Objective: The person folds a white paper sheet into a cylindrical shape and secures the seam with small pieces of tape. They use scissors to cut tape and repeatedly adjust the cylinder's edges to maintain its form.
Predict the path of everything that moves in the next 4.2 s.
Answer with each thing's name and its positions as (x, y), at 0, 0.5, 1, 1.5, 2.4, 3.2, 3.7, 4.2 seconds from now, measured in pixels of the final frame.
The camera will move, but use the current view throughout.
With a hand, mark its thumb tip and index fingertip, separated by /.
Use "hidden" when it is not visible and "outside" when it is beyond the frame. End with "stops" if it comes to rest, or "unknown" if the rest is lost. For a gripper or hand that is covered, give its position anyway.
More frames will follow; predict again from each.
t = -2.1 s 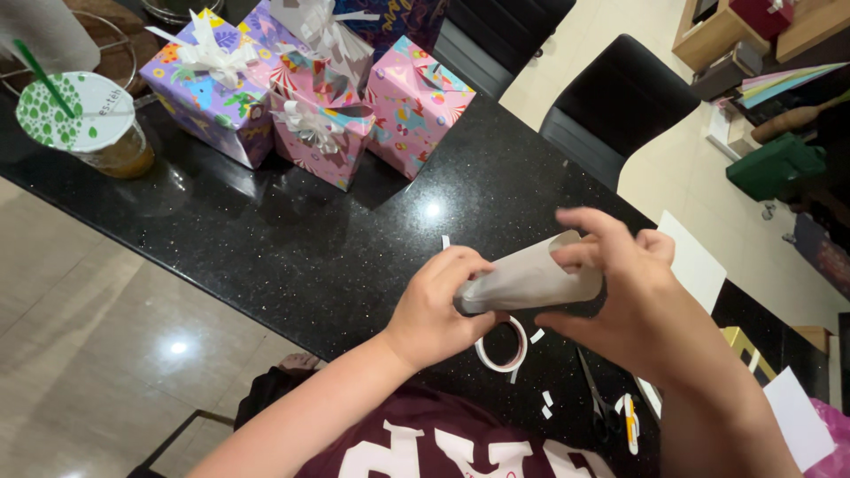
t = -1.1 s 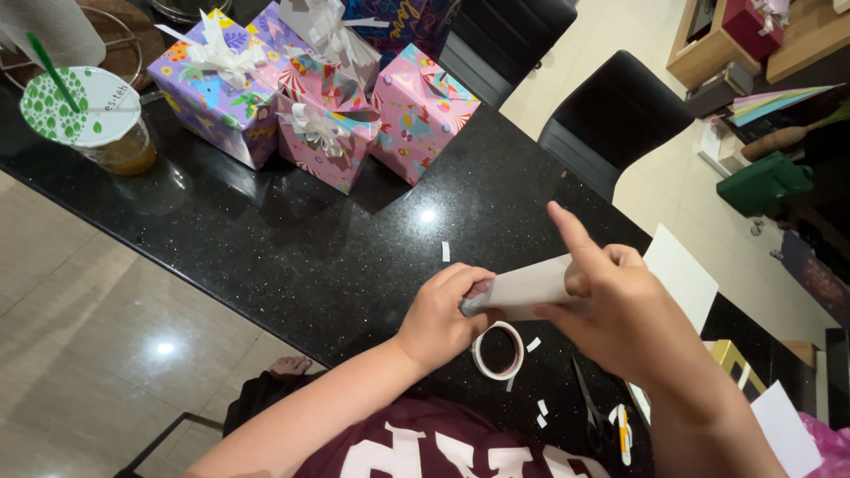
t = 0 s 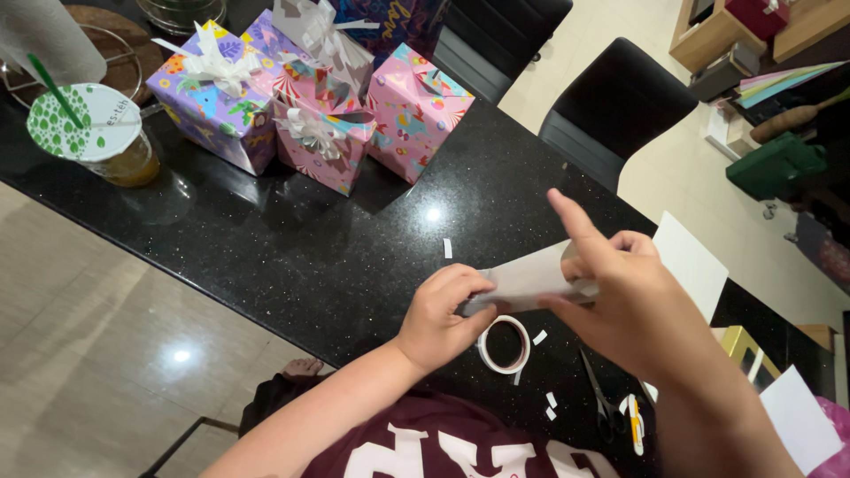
white paper cylinder: (529, 279) (526, 274) (542, 276) (532, 281) (499, 272) (501, 265) stops
left hand: (492, 310)/(488, 288) (488, 318)/(481, 235) (520, 327)/(561, 272) (508, 275)/(523, 268) (460, 308)/(518, 252) (568, 261)/(567, 243) (541, 241)/(538, 238) (552, 245)/(539, 242)
right hand: (548, 305)/(551, 199) (643, 306)/(678, 234) (577, 454)/(595, 440) (573, 443)/(590, 430) (446, 301)/(502, 287) (534, 269)/(564, 256) (562, 264)/(579, 275) (556, 257)/(575, 282)

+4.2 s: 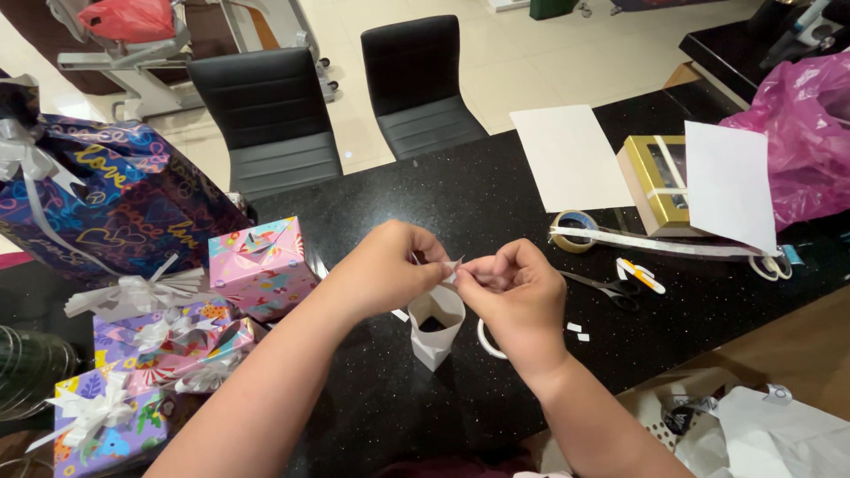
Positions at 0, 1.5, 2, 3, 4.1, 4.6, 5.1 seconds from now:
white paper cylinder: (436, 320) (433, 326) (431, 326) (432, 328) (459, 302) (470, 303) (476, 345)
curved white tape backing strip: (457, 264) (457, 265) (456, 265) (458, 267) (572, 296) stops
left hand: (449, 269)/(441, 272) (444, 271)/(443, 272) (442, 271)/(443, 270) (447, 270)/(445, 271) (478, 332)/(442, 299) (482, 346)/(408, 338) (477, 361)/(402, 314)
right hand: (461, 272)/(491, 276) (461, 272)/(502, 278) (461, 272)/(502, 278) (461, 271)/(494, 278) (608, 310)/(613, 309) (468, 323)/(442, 304) (506, 346)/(463, 280)

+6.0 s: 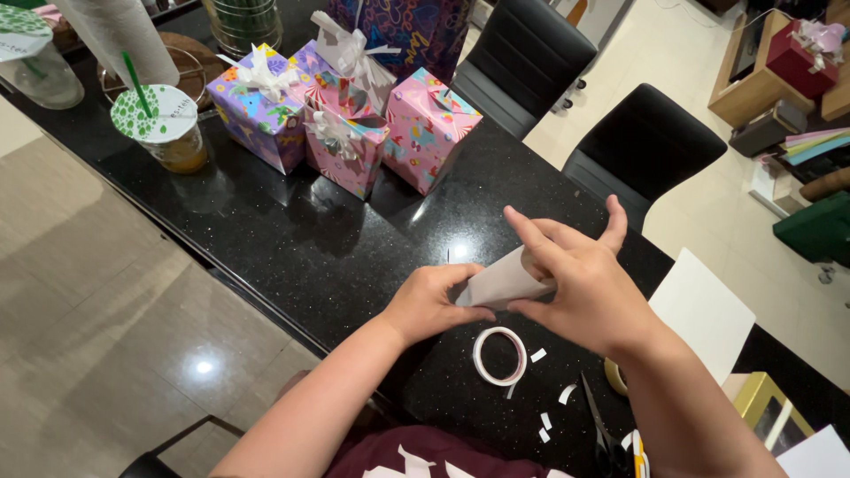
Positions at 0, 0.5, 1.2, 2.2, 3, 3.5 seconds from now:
white paper cylinder: (502, 280) (501, 270) (500, 269) (554, 274) (530, 272) (522, 315)
left hand: (491, 318)/(490, 282) (489, 314)/(492, 279) (490, 316)/(493, 280) (490, 314)/(489, 274) (474, 323)/(462, 268) (417, 307)/(446, 290)
right hand: (515, 313)/(509, 212) (523, 287)/(527, 201) (528, 281)/(531, 204) (642, 455)/(653, 436) (611, 444)/(623, 442) (579, 456)/(597, 453)

